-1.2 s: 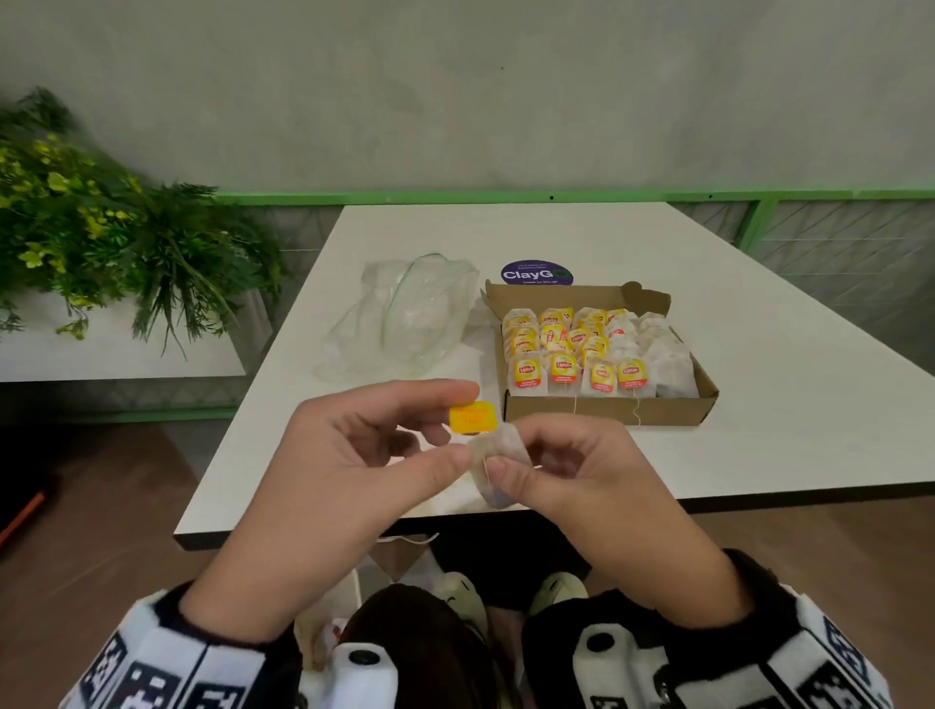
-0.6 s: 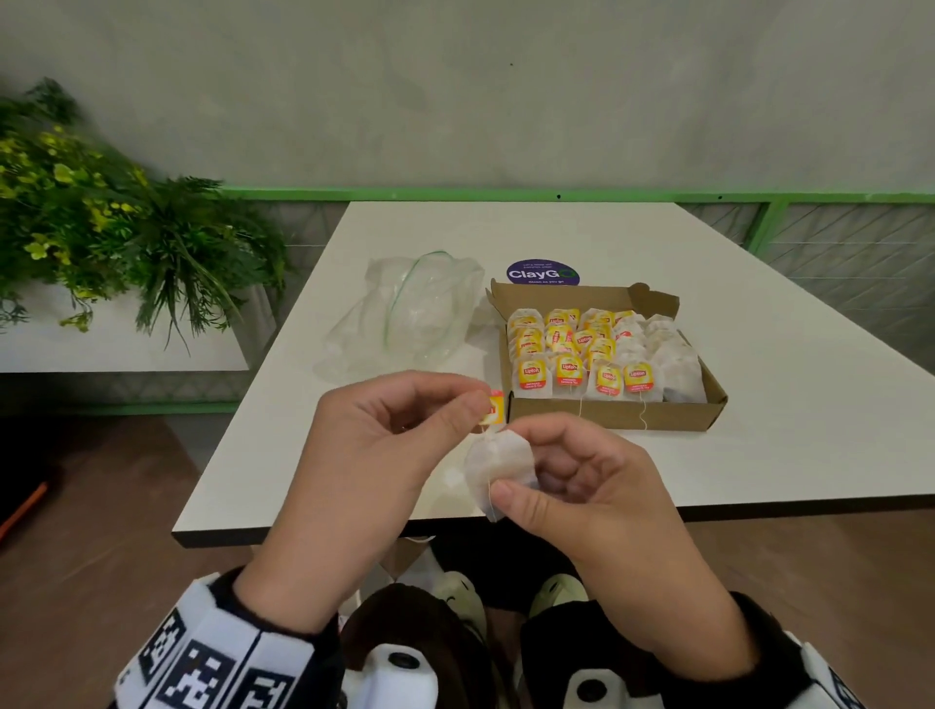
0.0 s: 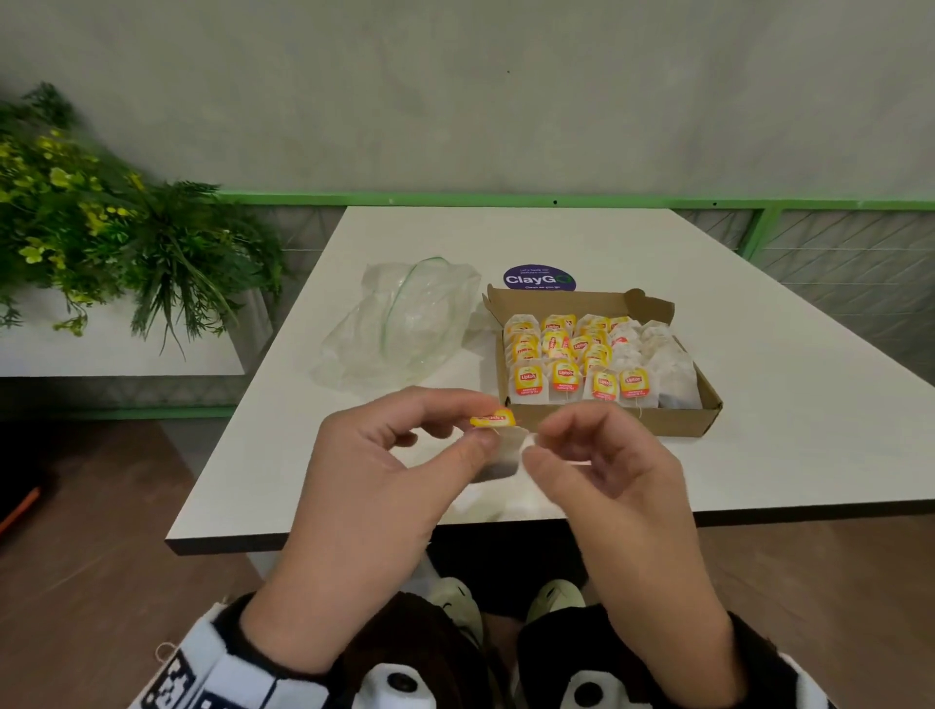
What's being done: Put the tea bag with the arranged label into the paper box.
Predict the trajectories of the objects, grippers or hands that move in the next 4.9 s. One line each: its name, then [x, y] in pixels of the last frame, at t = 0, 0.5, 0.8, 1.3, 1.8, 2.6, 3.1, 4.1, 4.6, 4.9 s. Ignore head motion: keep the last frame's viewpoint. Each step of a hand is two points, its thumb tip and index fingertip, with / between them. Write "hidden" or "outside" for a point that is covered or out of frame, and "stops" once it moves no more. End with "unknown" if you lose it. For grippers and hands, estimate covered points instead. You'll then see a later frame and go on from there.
tea bag with yellow label: [497, 443] [505, 438] [503, 452] [507, 455] [508, 470] [587, 441] [703, 396] [678, 379] stops
left hand: [506, 445]/[504, 416] [504, 471]/[504, 395] [497, 462]/[478, 390] [487, 478]/[483, 460] [503, 477]/[507, 475] [600, 469]/[597, 462] [694, 427]/[702, 414] [661, 438]/[667, 424] [702, 451]/[691, 406] [707, 463]/[682, 430]
right hand: [529, 457]/[538, 446] [521, 427]/[516, 437] [529, 438]/[530, 408] [526, 449]/[526, 401] [522, 461]/[504, 456] [592, 441]/[561, 387] [706, 401]/[686, 404] [674, 384]/[675, 362] [676, 381]/[666, 368] [673, 375]/[670, 355]

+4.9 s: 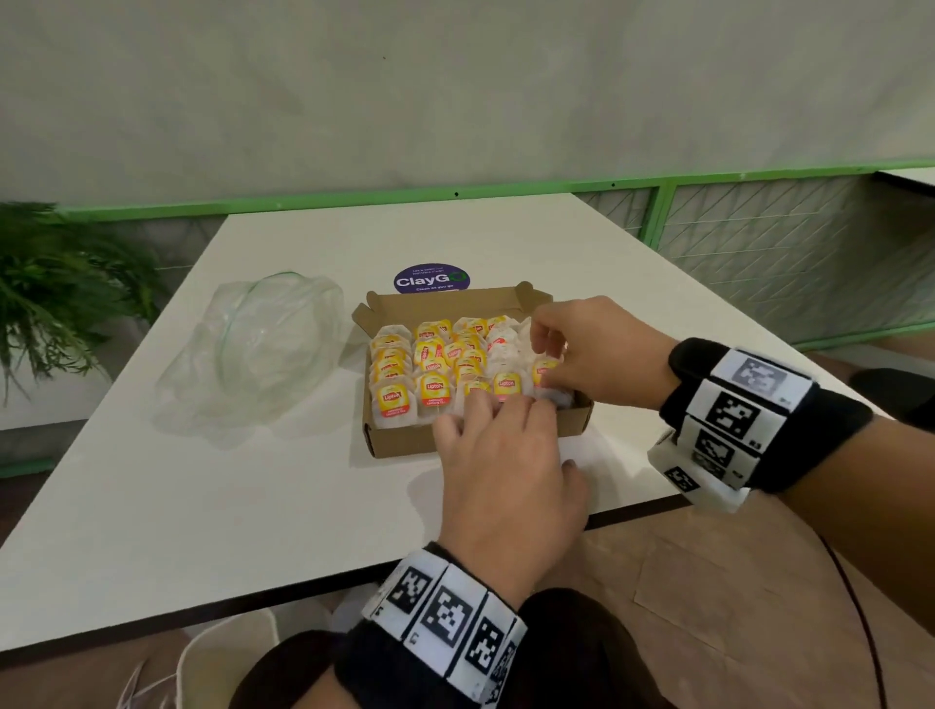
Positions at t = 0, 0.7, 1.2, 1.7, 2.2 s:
clear plastic bag: [259, 354] [259, 354] [268, 340] outside outside
left hand: [575, 468]/[552, 433] [315, 388]/[311, 349] [268, 401]/[254, 379] outside outside
right hand: [545, 374]/[541, 354] [549, 416]/[546, 428] [532, 423]/[513, 391] outside outside

